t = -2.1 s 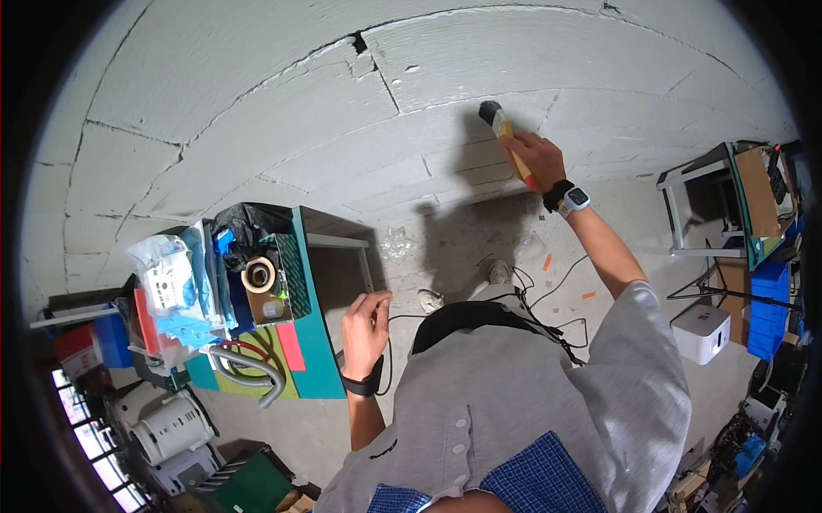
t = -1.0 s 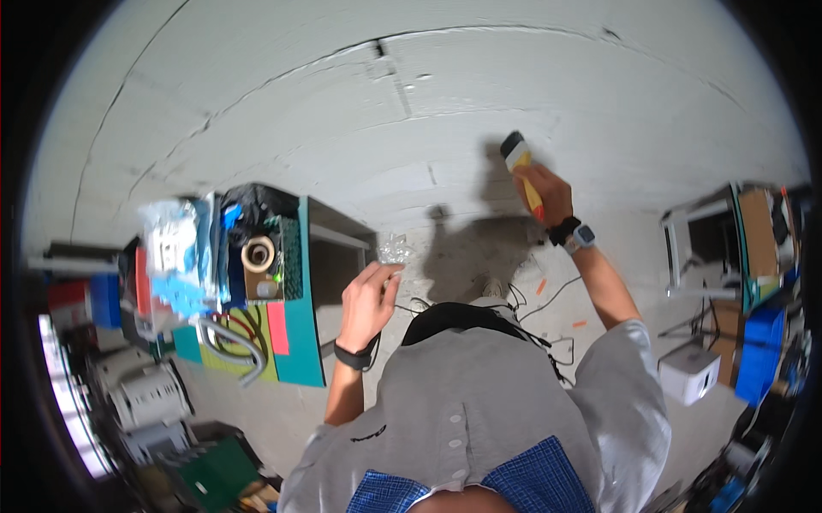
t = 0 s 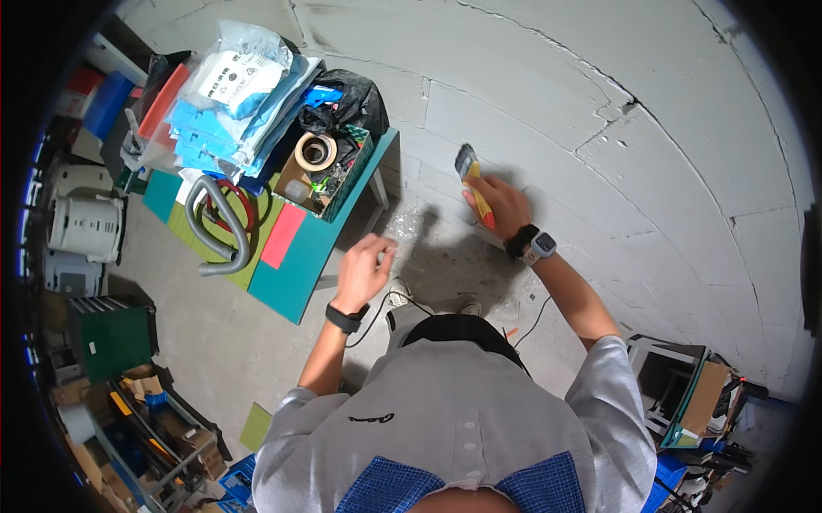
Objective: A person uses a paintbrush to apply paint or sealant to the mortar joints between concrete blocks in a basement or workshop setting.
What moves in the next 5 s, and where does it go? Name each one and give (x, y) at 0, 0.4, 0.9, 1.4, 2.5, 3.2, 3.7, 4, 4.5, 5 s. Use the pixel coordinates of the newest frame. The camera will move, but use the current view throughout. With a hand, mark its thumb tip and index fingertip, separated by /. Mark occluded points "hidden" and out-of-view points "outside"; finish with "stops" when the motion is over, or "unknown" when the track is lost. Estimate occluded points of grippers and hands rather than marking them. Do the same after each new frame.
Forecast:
yellow-handled paintbrush: (475, 183) (440, 133) (455, 147) (508, 175) (585, 220) (602, 243) (620, 254) (594, 252) (483, 185) (439, 145)
left hand: (392, 249)/(394, 244) (346, 258)/(347, 251) (355, 241)/(359, 236) (354, 235)/(359, 232) (394, 238)/(399, 235) (411, 238)/(416, 236) (419, 233)/(424, 231) (421, 233)/(426, 231) (376, 247)/(380, 243) (350, 249)/(353, 245)
right hand: (468, 190)/(469, 178) (433, 142)/(432, 130) (459, 158)/(449, 140) (507, 181)/(505, 171) (582, 229)/(581, 216) (598, 252)/(600, 241) (614, 261)/(616, 250) (589, 255)/(593, 247) (479, 197)/(478, 181) (437, 154)/(433, 142)

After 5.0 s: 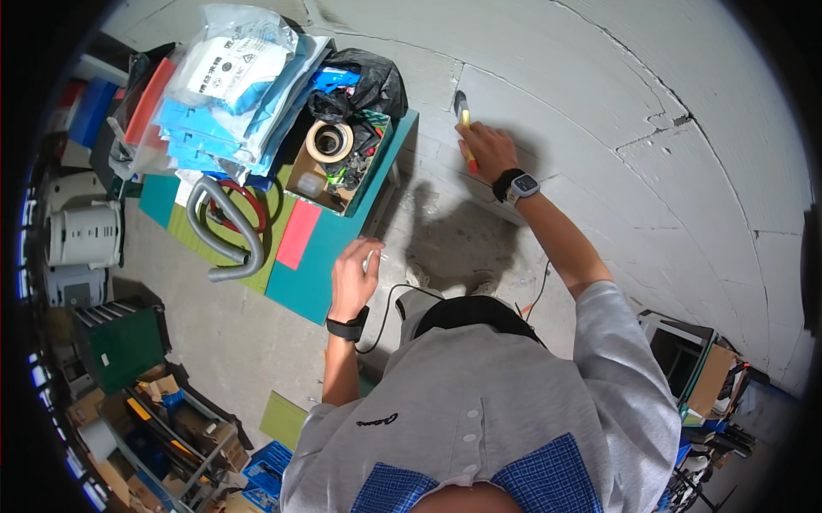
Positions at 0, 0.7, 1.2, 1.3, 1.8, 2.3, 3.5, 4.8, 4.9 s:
yellow-handled paintbrush: (465, 131) (470, 130) (533, 171) (532, 165) (580, 198) (623, 229) (628, 253) (455, 140) (467, 142)
left hand: (377, 249)/(380, 244) (374, 254)/(379, 250) (396, 254)/(400, 250) (404, 250)/(407, 247) (425, 248)/(430, 245) (453, 246)/(457, 243) (454, 247)/(456, 244) (359, 259)/(362, 254) (361, 254)/(365, 250)
right hand: (463, 140)/(459, 127) (474, 141)/(464, 125) (535, 184)/(531, 164) (534, 177)/(529, 160) (576, 211)/(578, 194) (613, 240)/(621, 223) (625, 259)/(629, 246) (450, 151)/(452, 143) (462, 152)/(464, 145)

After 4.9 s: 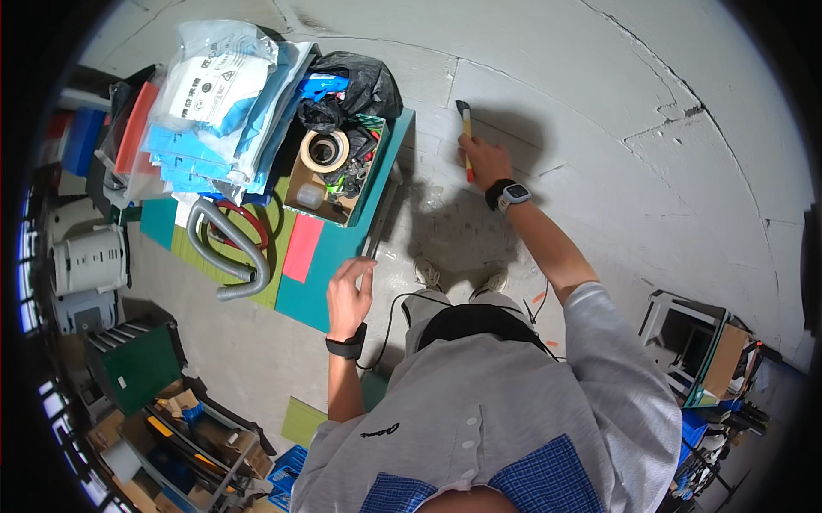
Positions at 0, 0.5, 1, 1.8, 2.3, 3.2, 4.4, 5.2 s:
yellow-handled paintbrush: (467, 137) (450, 135) (498, 159) (524, 167) (579, 199) (584, 200) (591, 233) (463, 145)
left hand: (368, 264)/(372, 260) (378, 277)/(380, 271) (387, 273)/(391, 268) (407, 271)/(410, 267) (410, 270)/(416, 267) (432, 261)/(436, 258) (446, 246)/(452, 240) (358, 264)/(362, 257)
right hand: (463, 149)/(465, 141) (443, 145)/(445, 139) (501, 172)/(497, 162) (526, 183)/(522, 170) (578, 211)/(577, 196) (581, 210)/(580, 199) (581, 238)/(588, 228) (464, 159)/(461, 148)

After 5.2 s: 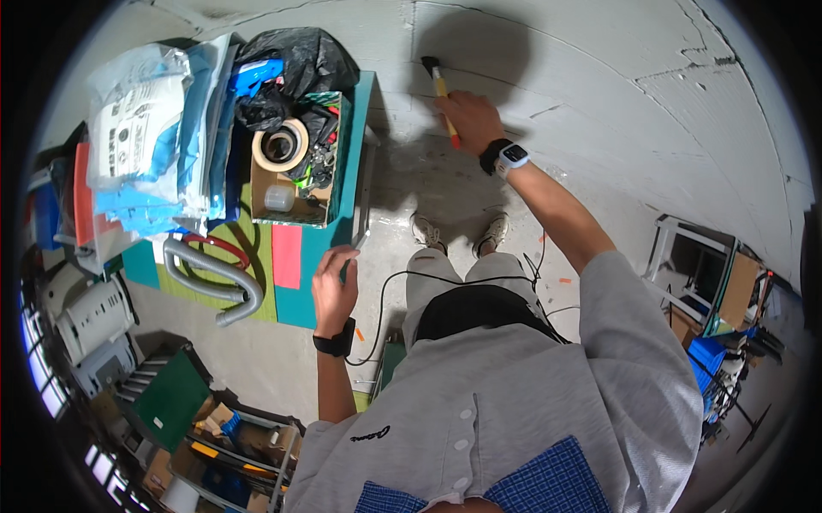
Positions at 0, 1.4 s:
yellow-handled paintbrush: (442, 99) (603, 156)
left hand: (351, 258)/(354, 250) (496, 252)/(500, 245)
right hand: (446, 115)/(440, 103) (600, 165)/(602, 154)

